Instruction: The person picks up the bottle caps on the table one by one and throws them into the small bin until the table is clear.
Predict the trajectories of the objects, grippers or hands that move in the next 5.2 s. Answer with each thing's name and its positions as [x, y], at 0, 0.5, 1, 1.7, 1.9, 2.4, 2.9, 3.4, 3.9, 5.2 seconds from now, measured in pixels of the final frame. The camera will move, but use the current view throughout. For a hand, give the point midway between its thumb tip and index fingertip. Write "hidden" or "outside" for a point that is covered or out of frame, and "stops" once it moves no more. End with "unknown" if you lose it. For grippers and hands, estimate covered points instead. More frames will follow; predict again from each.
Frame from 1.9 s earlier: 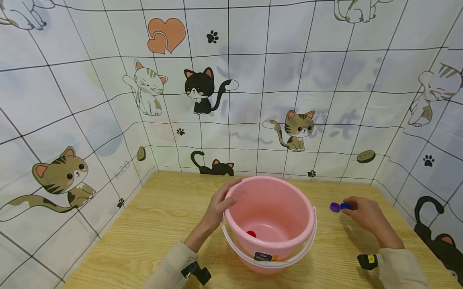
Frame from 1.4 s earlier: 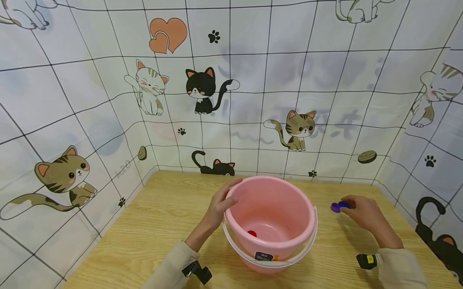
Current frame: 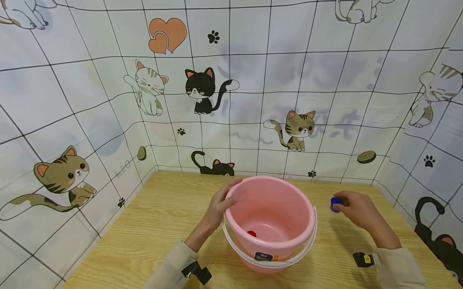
blue bottle cap: [336, 201] [334, 200] [332, 199] [328, 197] [327, 197] [325, 195] [324, 194] [321, 191] [314, 183] [296, 168]
right hand: [338, 202] [336, 201] [333, 200] [329, 199] [328, 198] [326, 197] [325, 195] [322, 192] [314, 185] [296, 169]

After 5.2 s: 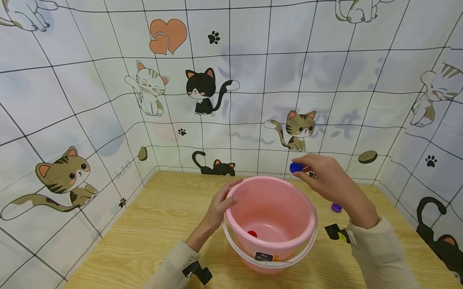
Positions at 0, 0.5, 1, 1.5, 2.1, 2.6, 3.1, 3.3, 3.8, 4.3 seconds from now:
blue bottle cap: [296, 168] [290, 164] [286, 162] [281, 161] [277, 163] [276, 163] [276, 163] [274, 170] [264, 237] [264, 237]
right hand: [296, 169] [291, 166] [286, 164] [282, 164] [278, 164] [277, 164] [277, 164] [278, 164] [277, 164] [288, 167]

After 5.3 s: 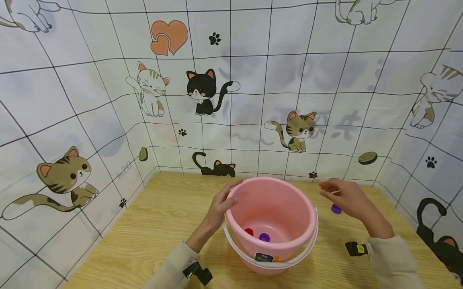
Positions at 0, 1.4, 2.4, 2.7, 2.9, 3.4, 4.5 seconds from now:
right hand: [322, 190] [336, 206] [338, 213] [339, 214] stops

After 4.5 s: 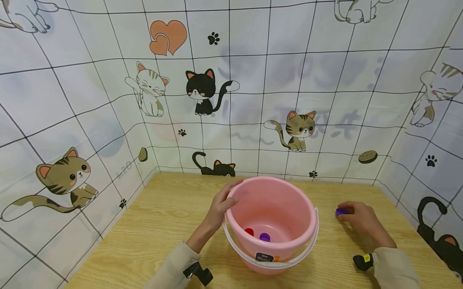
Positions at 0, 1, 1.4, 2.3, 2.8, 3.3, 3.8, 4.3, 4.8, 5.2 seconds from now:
purple bottle cap: [341, 212] [336, 208] [335, 206] [333, 201] [332, 201] [332, 199] [332, 198] stops
right hand: [342, 211] [337, 209] [336, 206] [333, 202] [333, 201] [332, 200] stops

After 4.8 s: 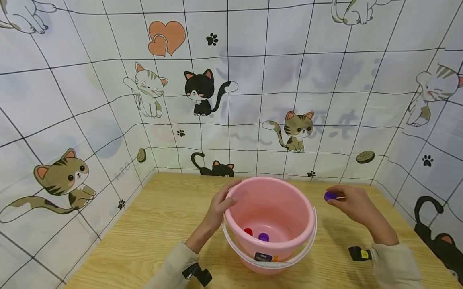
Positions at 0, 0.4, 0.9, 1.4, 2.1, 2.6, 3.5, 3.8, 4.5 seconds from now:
purple bottle cap: [330, 196] [330, 195] [330, 194] [329, 193] [329, 192] [329, 191] [322, 187] [317, 182] [308, 174]
right hand: [330, 197] [330, 197] [330, 195] [329, 194] [330, 193] [329, 192] [323, 187] [318, 184] [308, 175]

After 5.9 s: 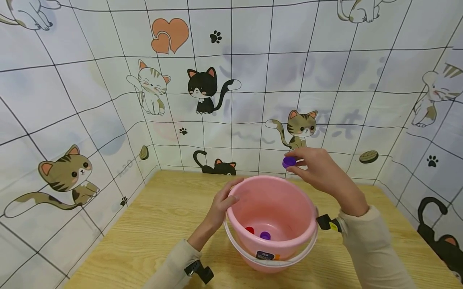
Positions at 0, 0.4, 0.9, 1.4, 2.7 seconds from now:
purple bottle cap: [289, 162] [286, 161] [279, 161] [277, 162] [270, 211]
right hand: [290, 164] [286, 164] [280, 163] [279, 164] unknown

